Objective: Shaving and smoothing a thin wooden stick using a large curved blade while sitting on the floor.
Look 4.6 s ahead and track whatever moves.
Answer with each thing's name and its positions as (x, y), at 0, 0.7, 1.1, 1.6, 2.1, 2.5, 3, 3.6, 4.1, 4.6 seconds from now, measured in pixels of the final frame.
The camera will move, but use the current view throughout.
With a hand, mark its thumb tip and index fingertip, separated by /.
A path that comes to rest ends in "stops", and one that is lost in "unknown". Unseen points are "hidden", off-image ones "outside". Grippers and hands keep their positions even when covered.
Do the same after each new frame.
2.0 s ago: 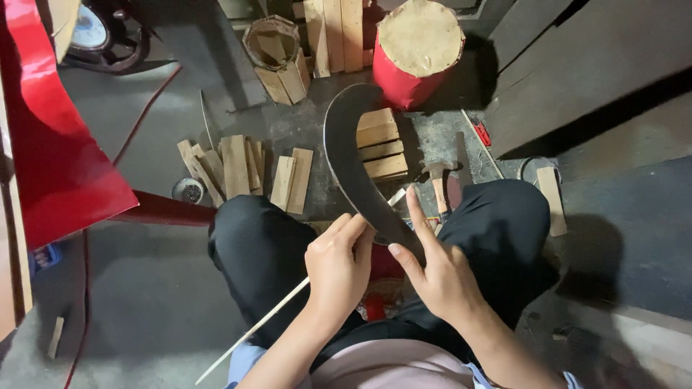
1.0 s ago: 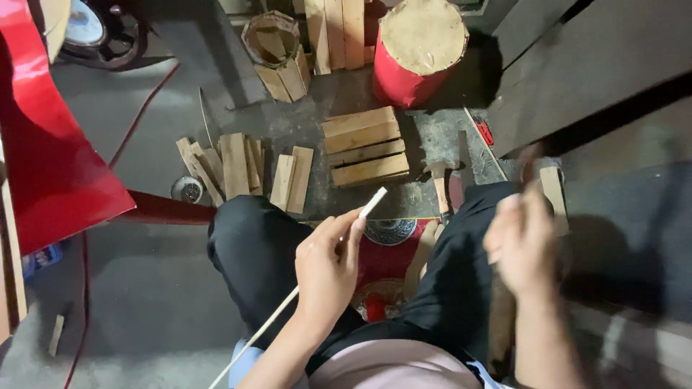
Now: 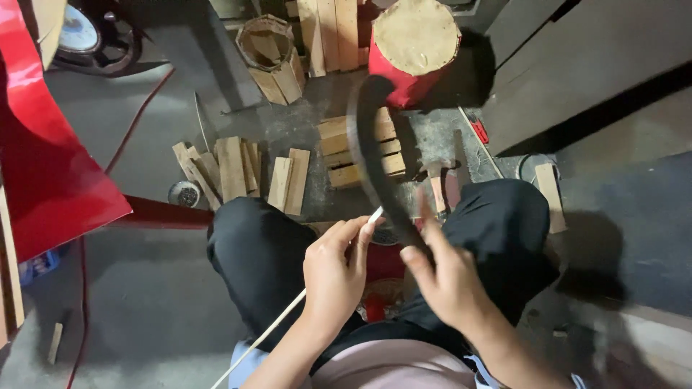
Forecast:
large curved blade with wooden handle: (389, 200) (369, 210) (542, 129) (401, 198) (362, 211) (370, 207) (510, 177) (377, 208) (401, 198) (441, 196)
thin wooden stick: (297, 299) (306, 301) (291, 301) (297, 296) (303, 294) (307, 293) (302, 290) (310, 291) (310, 299) (313, 291)
left hand: (369, 230)/(373, 223) (371, 240)/(375, 234) (356, 234)/(362, 228) (366, 229)/(372, 226) (362, 249)/(369, 244) (369, 237)/(375, 234) (373, 230)/(379, 225) (376, 243)/(385, 236) (391, 242)/(395, 237) (387, 235)/(392, 229)
right hand: (411, 251)/(421, 205) (395, 253)/(413, 198) (520, 187)/(548, 142) (423, 251)/(440, 214) (390, 257)/(414, 196) (397, 254)/(419, 195) (486, 221)/(512, 167) (400, 258)/(425, 194) (430, 243)/(449, 190) (453, 251)/(461, 254)

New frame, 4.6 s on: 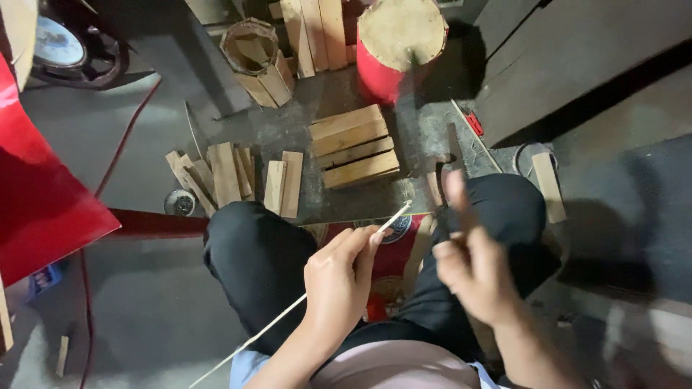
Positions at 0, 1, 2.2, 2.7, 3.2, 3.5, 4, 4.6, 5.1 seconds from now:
large curved blade with wooden handle: (429, 194) (591, 137) (347, 217) (460, 169) (351, 213) (348, 214) (350, 213) (526, 157) (352, 211)
thin wooden stick: (302, 298) (297, 297) (285, 300) (279, 306) (289, 297) (285, 296) (284, 299) (276, 294) (297, 288)
left hand: (374, 238)/(379, 232) (368, 242)/(374, 227) (348, 250)/(358, 239) (348, 243)/(354, 234) (354, 252)/(363, 228) (352, 246)/(360, 221) (356, 252)/(362, 235) (346, 234)/(352, 206) (355, 249)/(368, 228)
right hand: (444, 250)/(452, 252) (568, 169)/(603, 127) (376, 261)/(398, 196) (456, 212)/(475, 160) (382, 265)/(409, 195) (379, 264)/(412, 193) (385, 266)/(413, 196) (513, 205)/(541, 148) (390, 262)/(414, 195)

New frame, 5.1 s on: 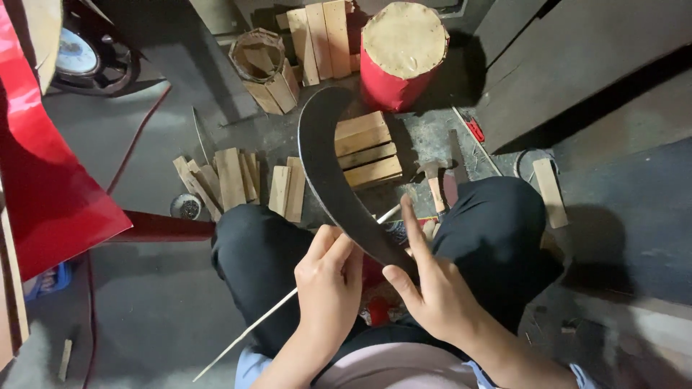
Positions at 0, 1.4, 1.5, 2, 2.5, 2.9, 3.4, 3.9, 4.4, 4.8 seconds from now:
large curved blade with wooden handle: (349, 216) (561, 132) (559, 140) (349, 215) (340, 219) (484, 159) (347, 221) (360, 212) (344, 223) (347, 218)
thin wooden stick: (295, 292) (287, 302) (288, 304) (295, 304) (295, 303) (290, 304) (296, 300) (294, 300) (296, 301) (299, 300)
right hand: (387, 266)/(410, 200) (541, 176)/(580, 137) (541, 185)/(573, 149) (384, 267)/(411, 199) (380, 264)/(408, 199) (479, 205)/(502, 154) (388, 271)/(415, 198) (391, 263)/(408, 199) (384, 272)/(409, 198) (388, 269)/(408, 204)

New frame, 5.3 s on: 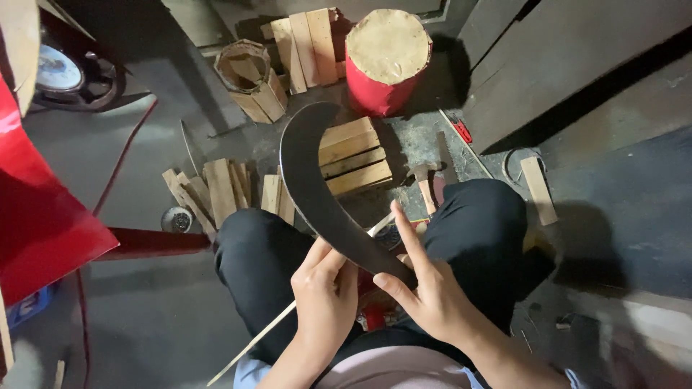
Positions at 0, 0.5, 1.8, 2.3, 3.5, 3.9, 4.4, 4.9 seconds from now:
large curved blade with wooden handle: (337, 229) (341, 225) (430, 193) (345, 219) (577, 126) (394, 201) (338, 225) (405, 185)
thin wooden stick: (296, 303) (299, 299) (293, 305) (296, 307) (281, 314) (294, 313) (288, 309) (294, 310)
left hand: (348, 266)/(363, 248) (351, 263)/(364, 245) (353, 246)/(359, 233) (352, 258)/(362, 240) (341, 254)/(347, 239) (356, 250)/(364, 235) (345, 261)/(351, 243) (356, 251)/(361, 234)
right hand: (376, 275)/(398, 203) (381, 273)/(400, 205) (446, 246)/(457, 201) (381, 270)/(401, 204) (556, 169)/(597, 130) (417, 258)/(433, 195) (376, 274)/(398, 204) (430, 225)/(459, 171)

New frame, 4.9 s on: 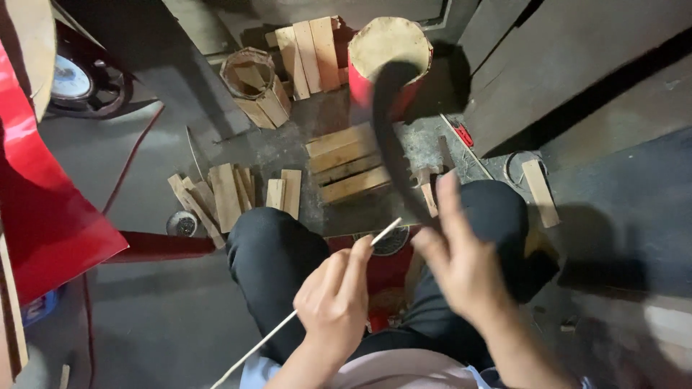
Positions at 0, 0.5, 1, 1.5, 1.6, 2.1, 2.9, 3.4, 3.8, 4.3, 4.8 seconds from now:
large curved blade with wooden handle: (405, 189) (368, 217) (338, 231) (337, 235) (336, 234) (338, 230) (336, 234) (338, 234) (443, 174) (356, 219) (343, 223)
thin wooden stick: (296, 312) (290, 307) (292, 311) (302, 306) (304, 307) (312, 316) (307, 320) (307, 320) (303, 323) (302, 316) (315, 308)
left hand: (357, 254)/(362, 237) (356, 254)/(358, 238) (353, 264)/(360, 243) (359, 267)/(373, 234) (362, 267)/(374, 236) (363, 264)/(373, 253) (355, 274)/(363, 271) (355, 275)/(366, 263) (353, 261)/(363, 248) (353, 261)/(364, 249) (362, 261)/(373, 253)
right hand: (431, 229)/(458, 175) (404, 276)/(422, 228) (383, 279)/(406, 209) (386, 280)/(410, 211) (386, 280)/(412, 210) (392, 269)/(425, 205) (386, 276)/(410, 210) (385, 281)/(407, 216) (449, 220)/(488, 165) (397, 272)/(416, 203) (387, 272)/(401, 208)

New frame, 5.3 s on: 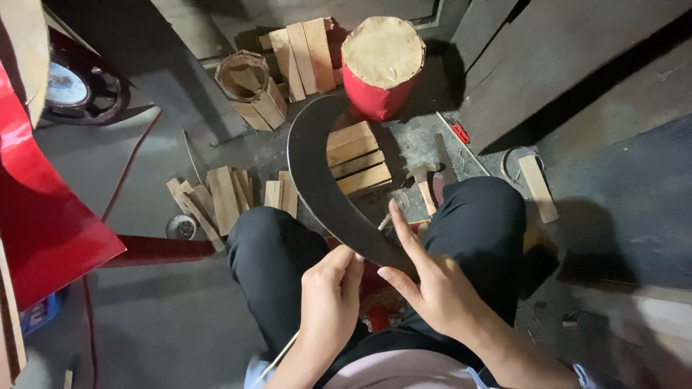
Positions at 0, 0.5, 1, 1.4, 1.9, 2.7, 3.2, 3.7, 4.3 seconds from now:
large curved blade with wooden handle: (342, 220) (392, 200) (409, 185) (361, 215) (363, 220) (478, 165) (354, 213) (521, 128) (349, 214)
thin wooden stick: (311, 317) (303, 316) (298, 310) (301, 313) (299, 315) (289, 312) (292, 303) (279, 306) (292, 300)
left hand: (357, 261)/(368, 261) (357, 254)/(371, 249) (362, 252)/(372, 240) (364, 254)/(372, 245) (361, 257)/(370, 245) (354, 253)/(362, 243) (356, 255)/(364, 238) (336, 252)/(345, 233) (353, 252)/(359, 236)
right hand: (385, 266)/(396, 205) (416, 254)/(431, 191) (429, 241)/(436, 188) (398, 266)/(413, 207) (398, 273)/(406, 214) (480, 222)/(498, 167) (395, 266)/(403, 204) (508, 178)/(532, 130) (387, 269)/(398, 205)

